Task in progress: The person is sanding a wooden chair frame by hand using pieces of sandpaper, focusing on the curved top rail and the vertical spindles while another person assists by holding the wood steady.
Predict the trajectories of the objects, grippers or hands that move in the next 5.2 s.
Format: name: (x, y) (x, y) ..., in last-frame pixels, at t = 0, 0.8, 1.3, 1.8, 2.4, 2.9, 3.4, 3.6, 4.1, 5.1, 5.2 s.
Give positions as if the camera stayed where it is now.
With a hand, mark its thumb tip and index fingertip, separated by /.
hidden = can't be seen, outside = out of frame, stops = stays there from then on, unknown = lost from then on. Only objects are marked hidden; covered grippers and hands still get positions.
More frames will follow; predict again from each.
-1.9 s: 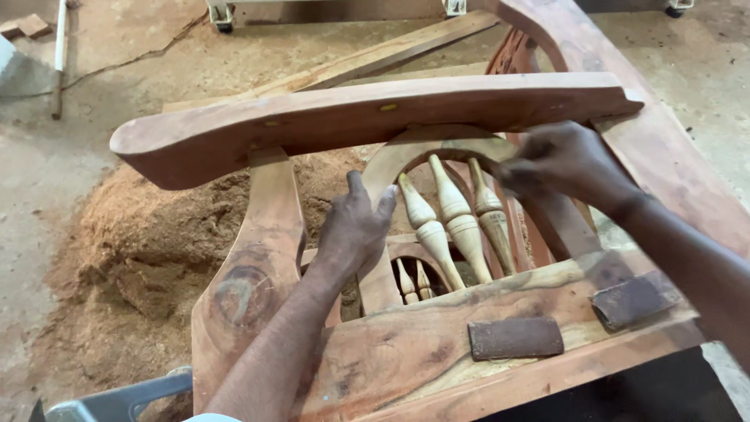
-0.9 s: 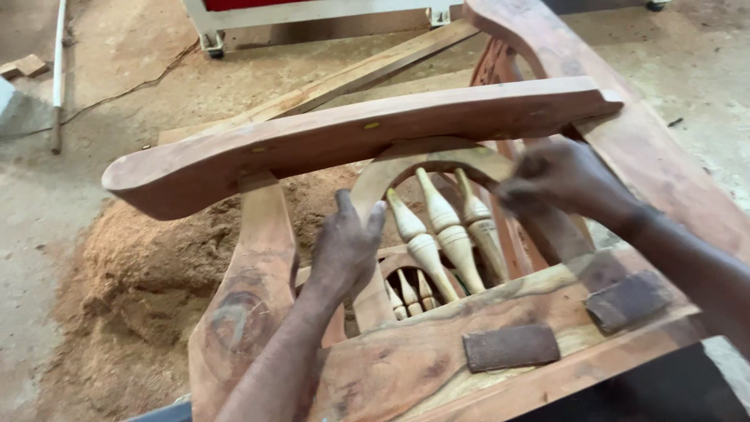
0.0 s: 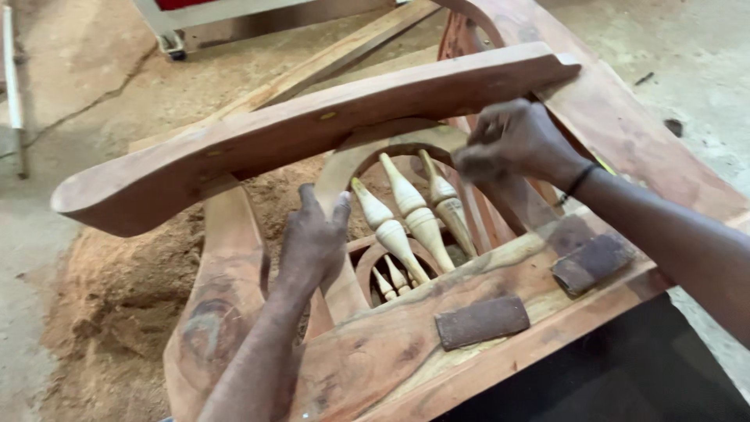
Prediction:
folded brown sandpaper piece: (465, 157) (469, 164) (455, 149) (464, 124) (534, 192) (537, 184) (553, 171) (477, 133) (459, 122) (360, 172) (353, 174)
left hand: (346, 192)/(322, 191) (342, 200)/(320, 199) (348, 198)/(327, 197) (344, 206)/(323, 206) (352, 197)/(323, 193) (360, 194)/(341, 195) (376, 184)/(351, 181) (368, 189)/(346, 194) (361, 178)/(330, 184) (317, 169)/(332, 182) (316, 170)/(334, 184)
right hand: (465, 160)/(479, 150) (466, 179)/(489, 160) (460, 164)/(494, 148) (466, 136)/(498, 123) (551, 224)/(520, 169) (551, 214)/(524, 164) (580, 224)/(550, 158) (498, 152)/(482, 130) (460, 126)/(463, 103) (376, 193)/(361, 184) (379, 191)/(365, 186)

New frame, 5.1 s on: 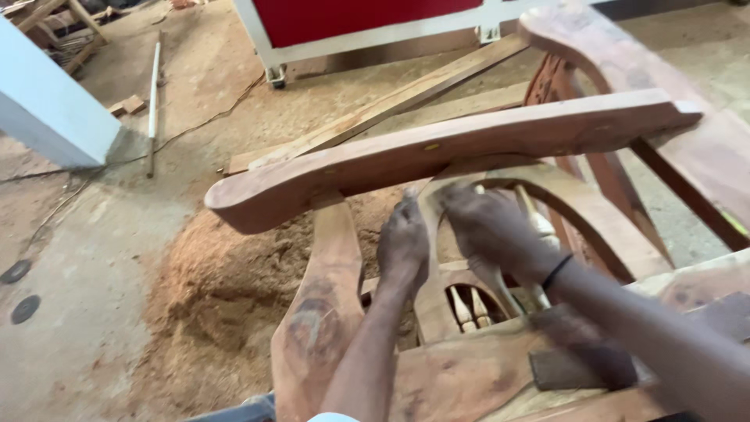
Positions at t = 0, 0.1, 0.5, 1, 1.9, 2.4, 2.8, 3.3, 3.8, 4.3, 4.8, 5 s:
folded brown sandpaper piece: (446, 195) (438, 196) (459, 171) (427, 195) (436, 188) (505, 154) (480, 166) (482, 157) (516, 155) (444, 197) (498, 164) (438, 200)
left hand: (406, 189)/(413, 202) (405, 189)/(415, 204) (392, 188)/(411, 211) (400, 182)/(417, 198) (390, 190)/(417, 217) (399, 181)/(408, 204) (405, 184)/(411, 198) (404, 182)/(410, 206) (406, 182)/(408, 196) (406, 192)/(421, 209) (400, 184)/(419, 226) (399, 181)/(420, 226)
right hand: (460, 216)/(446, 206) (462, 214)/(448, 208) (469, 184)/(460, 180) (449, 204)/(432, 184) (455, 201)/(447, 191) (488, 187)/(488, 184) (476, 186)/(478, 186) (485, 191)/(485, 195) (507, 188)/(504, 189) (453, 215)/(444, 209) (496, 190)/(496, 189) (449, 217)/(438, 210)

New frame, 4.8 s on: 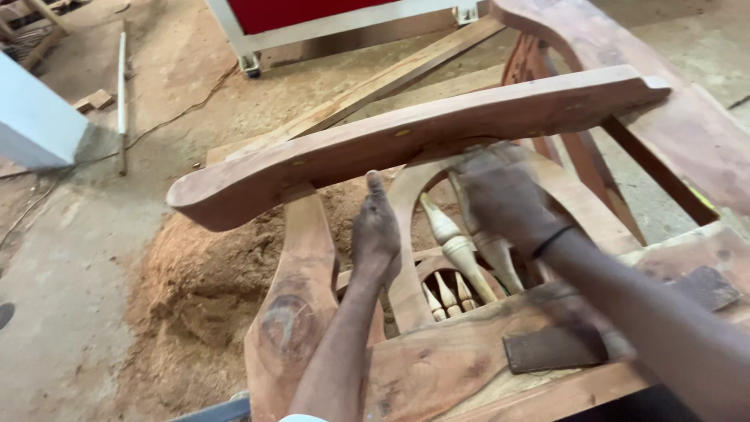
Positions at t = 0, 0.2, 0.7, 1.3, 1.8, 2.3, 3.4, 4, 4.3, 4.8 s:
folded brown sandpaper piece: (469, 158) (408, 196) (398, 185) (517, 154) (487, 150) (458, 158) (428, 170) (443, 163) (446, 162) (426, 174)
left hand: (372, 181)/(394, 223) (371, 178)/(395, 222) (383, 186)/(391, 192) (380, 179)/(388, 203) (388, 178)/(400, 212) (389, 174)/(393, 200) (380, 180)/(393, 223) (378, 183)/(386, 215) (375, 181)/(385, 218) (379, 182)/(377, 183)
right hand: (467, 184)/(468, 184) (419, 214)/(408, 206) (425, 199)/(402, 196) (513, 169)/(522, 148) (478, 161)/(483, 140) (451, 173)/(460, 160) (428, 173)/(430, 164) (439, 169)/(445, 159) (441, 171)/(450, 161) (430, 182)/(439, 166)

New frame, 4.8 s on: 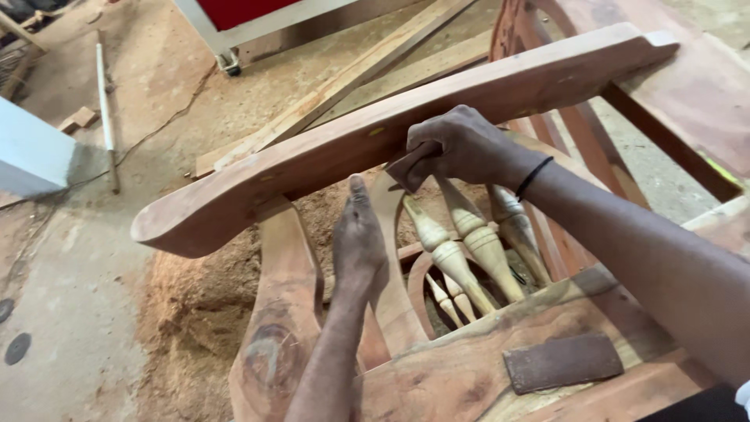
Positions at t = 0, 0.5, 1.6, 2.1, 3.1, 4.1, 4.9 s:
folded brown sandpaper piece: (410, 164) (430, 141) (427, 148) (425, 154) (406, 171) (424, 158) (409, 171)
left hand: (356, 181)/(360, 179) (350, 181)/(368, 220) (367, 172)/(386, 211) (369, 180)/(389, 206) (365, 184)/(389, 215) (369, 176)/(392, 215) (366, 183)/(387, 197)
right hand: (416, 172)/(424, 153) (425, 152)/(439, 142) (431, 156)/(446, 140) (429, 163)/(439, 146) (413, 181)/(416, 163) (422, 164)/(422, 161) (412, 180)/(415, 165)

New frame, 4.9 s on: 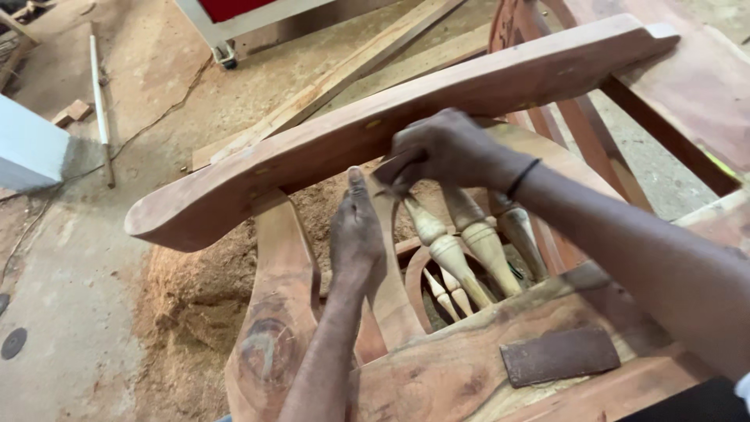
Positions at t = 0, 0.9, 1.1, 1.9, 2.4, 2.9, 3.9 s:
folded brown sandpaper piece: (395, 169) (404, 147) (423, 139) (413, 146) (401, 149) (426, 130) (397, 159)
left hand: (352, 181)/(375, 195) (345, 184)/(374, 202) (351, 173)/(368, 208) (357, 174)/(368, 188) (344, 186)/(368, 201) (344, 184)/(359, 228) (348, 187)/(371, 211)
right hand: (398, 177)/(401, 163) (410, 163)/(431, 138) (425, 154)/(440, 133) (417, 162)/(433, 140) (401, 169)/(422, 138) (419, 163)/(436, 130) (396, 180)/(420, 156)

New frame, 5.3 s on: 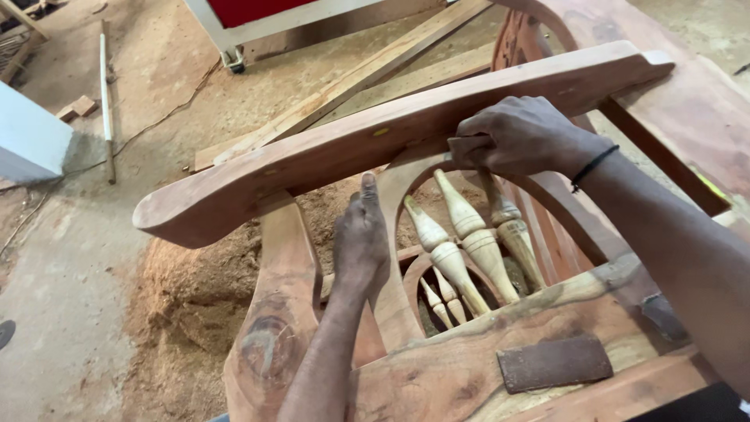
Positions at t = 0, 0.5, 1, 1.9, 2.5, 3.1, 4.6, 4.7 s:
folded brown sandpaper piece: (468, 150) (453, 160) (448, 161) (419, 172) (411, 182) (440, 165) (415, 180) (414, 180)
left hand: (366, 184)/(383, 219) (362, 186)/(365, 203) (360, 186)/(369, 208) (360, 185)/(377, 218) (359, 188)/(374, 215) (368, 183)/(373, 205) (371, 183)/(383, 213) (368, 186)/(379, 206)
right hand: (479, 153)/(476, 151) (440, 163)/(441, 157) (434, 171)/(435, 158) (417, 167)/(419, 162) (404, 180)/(409, 176) (419, 171)/(422, 165) stops

